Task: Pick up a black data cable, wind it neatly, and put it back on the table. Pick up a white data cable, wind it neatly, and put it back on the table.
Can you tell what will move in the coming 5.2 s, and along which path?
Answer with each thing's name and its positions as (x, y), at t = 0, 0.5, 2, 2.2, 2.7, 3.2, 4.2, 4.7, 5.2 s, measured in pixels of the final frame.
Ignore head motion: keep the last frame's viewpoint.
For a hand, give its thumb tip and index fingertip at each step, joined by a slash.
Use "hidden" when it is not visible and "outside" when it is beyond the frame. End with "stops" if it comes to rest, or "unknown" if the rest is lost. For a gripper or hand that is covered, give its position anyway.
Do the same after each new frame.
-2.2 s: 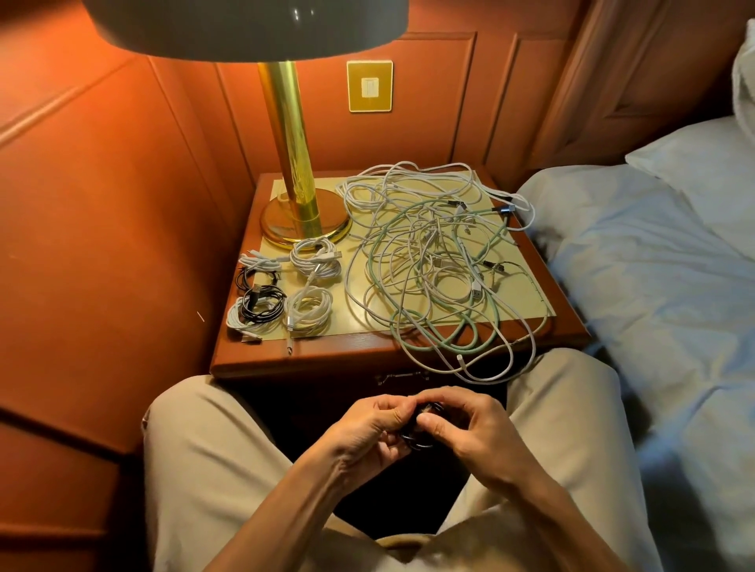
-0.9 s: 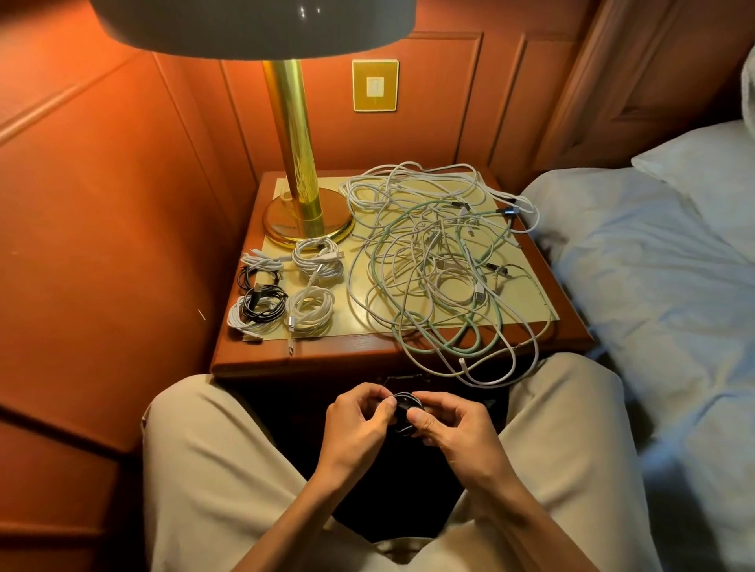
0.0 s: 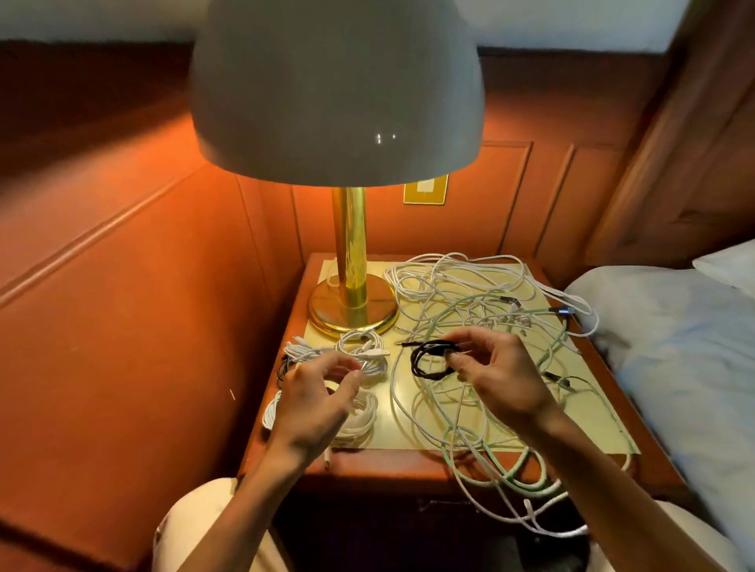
black data cable: (432, 359) (412, 437) (418, 430) stops
off-white data cable: hidden hidden hidden hidden (511, 410) (500, 383) (529, 494) (575, 457) (575, 439)
left hand: (360, 370)/(364, 371) (407, 404)/(410, 388) (410, 388)/(395, 388) (424, 380)/(414, 384) (492, 362)/(479, 366) (509, 345)/(510, 350) (516, 408)/(524, 403) (572, 454)/(600, 448) (521, 427)/(538, 428)
right hand: (449, 355)/(437, 342) (424, 430)/(412, 413) (440, 391)/(444, 392) (450, 383)/(447, 379) (551, 371)/(546, 367) (534, 338)/(524, 350) (513, 520)/(498, 538) (591, 365)/(569, 378) (617, 428)/(590, 436)

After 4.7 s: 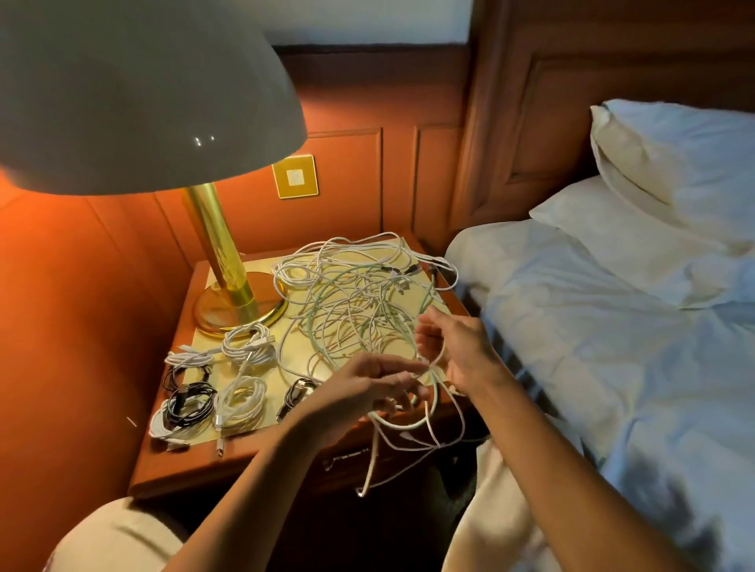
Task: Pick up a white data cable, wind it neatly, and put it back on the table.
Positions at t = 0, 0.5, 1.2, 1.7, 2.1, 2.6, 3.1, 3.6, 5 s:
off-white data cable: (419, 383) (413, 369) (378, 498) (318, 522) (323, 508) (328, 505) (282, 481) (305, 534) (329, 515)
left hand: (409, 380)/(428, 369) (380, 371)/(393, 369) (362, 521)/(377, 512) (288, 478)/(297, 460) (317, 522)/(332, 511) (324, 524)/(345, 521) (275, 477)/(288, 456) (317, 524)/(334, 532) (322, 483)/(321, 519)
right hand: (428, 309)/(414, 323) (431, 350)/(416, 361) (363, 487)/(350, 482) (328, 527)/(314, 547) (342, 481)/(338, 503) (335, 470)/(332, 498) (311, 522)/(296, 551) (320, 506)/(310, 511) (330, 477)/(334, 490)

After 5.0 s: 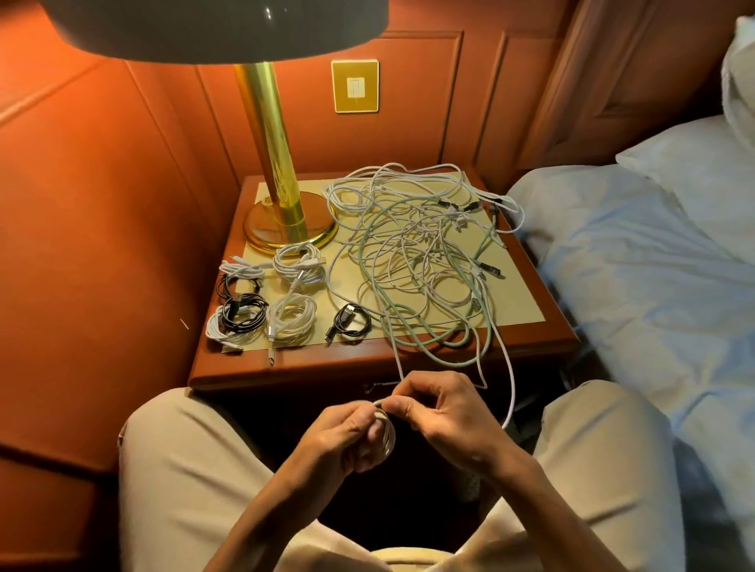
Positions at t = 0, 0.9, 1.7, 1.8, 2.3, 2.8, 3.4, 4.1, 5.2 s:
off-white data cable: (382, 432) (393, 400) (382, 403) (387, 404) (389, 415) (387, 405) (391, 414) (397, 423) (398, 402)
left hand: (378, 402)/(376, 434) (389, 362)/(383, 409) (363, 359)/(382, 384) (370, 359)/(386, 395) (384, 387)/(383, 409) (378, 383)/(383, 403) (382, 400)/(389, 401) (389, 408)/(389, 417) (396, 404)/(396, 401)
right hand: (384, 398)/(387, 411) (408, 359)/(402, 368) (389, 385)/(379, 391) (392, 383)/(384, 394) (407, 392)/(393, 390) (408, 387)/(404, 371) (394, 426)/(396, 375) (374, 406)/(401, 369) (400, 390)/(410, 393)

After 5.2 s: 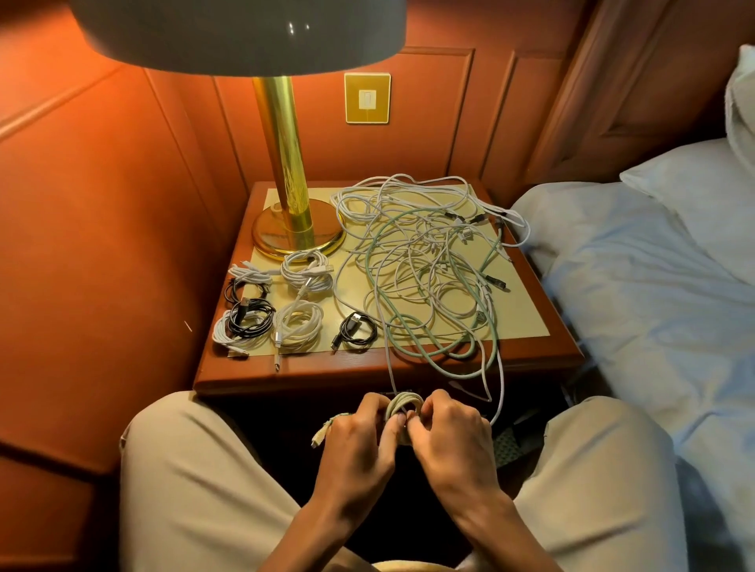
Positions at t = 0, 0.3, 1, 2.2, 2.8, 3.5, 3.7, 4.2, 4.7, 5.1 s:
off-white data cable: (403, 413) (399, 412) (386, 410) (400, 432) (393, 428) (384, 424) (383, 428) (412, 416) (408, 409) (402, 422)
left hand: (402, 415)/(402, 411) (386, 413)/(389, 403) (370, 405)/(380, 415) (394, 420)/(405, 438) (382, 428)/(390, 428) (373, 416)/(377, 423) (376, 415)/(378, 421) (380, 399)/(390, 389) (373, 384)/(390, 391) (382, 449)/(403, 440)
right hand: (406, 401)/(416, 404) (409, 414)/(415, 427) (411, 408)/(408, 408) (398, 433)/(401, 408) (379, 446)/(380, 449) (379, 458)/(365, 452) (409, 408)/(405, 397) (418, 391)/(420, 423) (419, 379)/(414, 416) (413, 393)/(399, 424)

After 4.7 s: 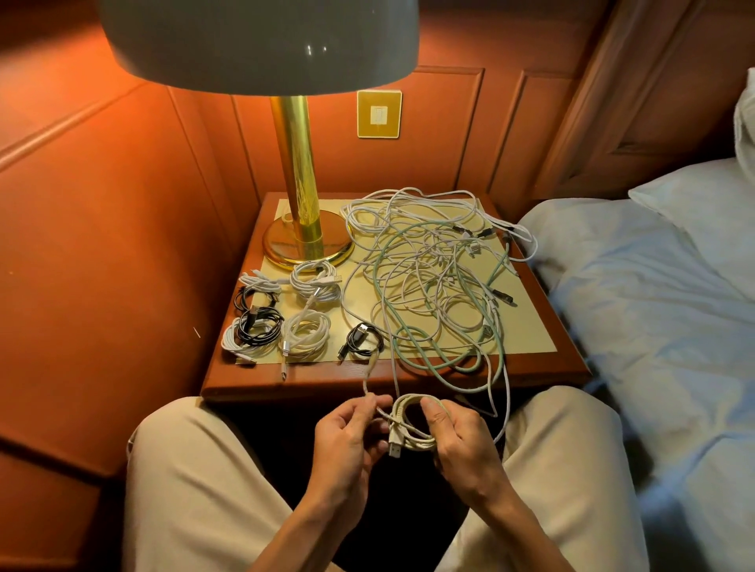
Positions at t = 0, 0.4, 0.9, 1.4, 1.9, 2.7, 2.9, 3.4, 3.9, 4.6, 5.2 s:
off-white data cable: (413, 422) (407, 436) (396, 453) (392, 448) (387, 434) (364, 326) (364, 323) (373, 325) (378, 327) (375, 337) (375, 337)
white data cable: (507, 413) (507, 413) (507, 413) (507, 413) (507, 413) (507, 413) (507, 413) (507, 413) (423, 405) (410, 338) (523, 325)
left hand: (378, 396)/(396, 403) (386, 462)/(407, 453) (393, 460)/(414, 432) (388, 433)/(384, 416) (385, 406)/(390, 397) (354, 318)/(353, 315) (359, 307)/(350, 305) (380, 326)/(353, 325) (379, 312)/(363, 306) (416, 257)/(432, 259) (385, 298)/(397, 265)
right hand: (425, 392)/(419, 429) (418, 406)/(403, 437) (404, 413)/(398, 459) (401, 416)/(388, 420) (405, 406)/(399, 399) (377, 307)/(377, 318) (378, 299)/(379, 308) (384, 297)/(380, 293) (409, 284)/(408, 287) (411, 329)/(402, 331) (477, 297)/(455, 299)

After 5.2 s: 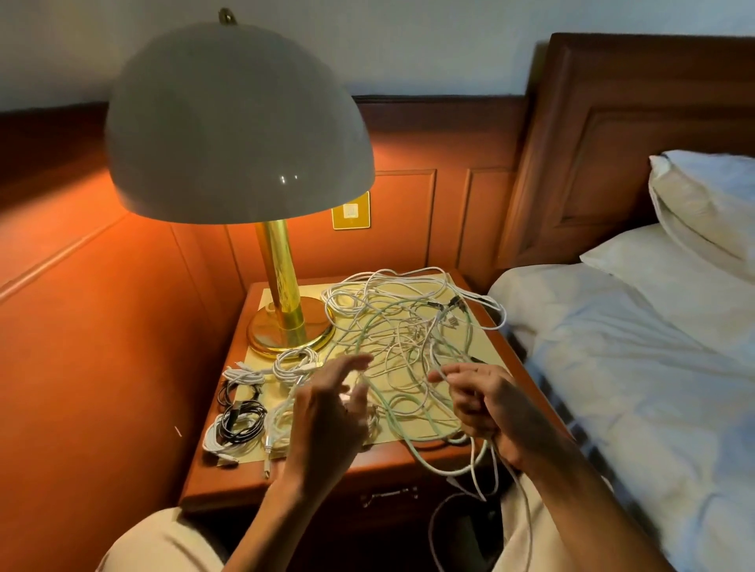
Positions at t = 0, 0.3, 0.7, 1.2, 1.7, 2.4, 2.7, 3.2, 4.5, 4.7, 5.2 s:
white data cable: (472, 413) (445, 421) (451, 426) (380, 555) (405, 545) (369, 481) (345, 523) (409, 533) (380, 516) (325, 482) (396, 538)
left hand: (362, 385)/(369, 353) (413, 395)/(413, 397) (406, 427)/(420, 448) (349, 467)/(362, 458) (402, 539)/(419, 546) (303, 448)/(344, 474) (317, 458)/(356, 470) (408, 523)/(426, 558) (366, 511)/(358, 521) (307, 449)/(322, 436) (388, 520)/(399, 568)
right hand: (447, 376)/(428, 380) (456, 426)/(448, 442) (465, 400)/(447, 398) outside (417, 515)/(404, 540) (381, 517)/(362, 529) (366, 553)/outside (407, 507)/(406, 528) (392, 520)/(371, 487) outside/(363, 557) (393, 523)/(404, 517)

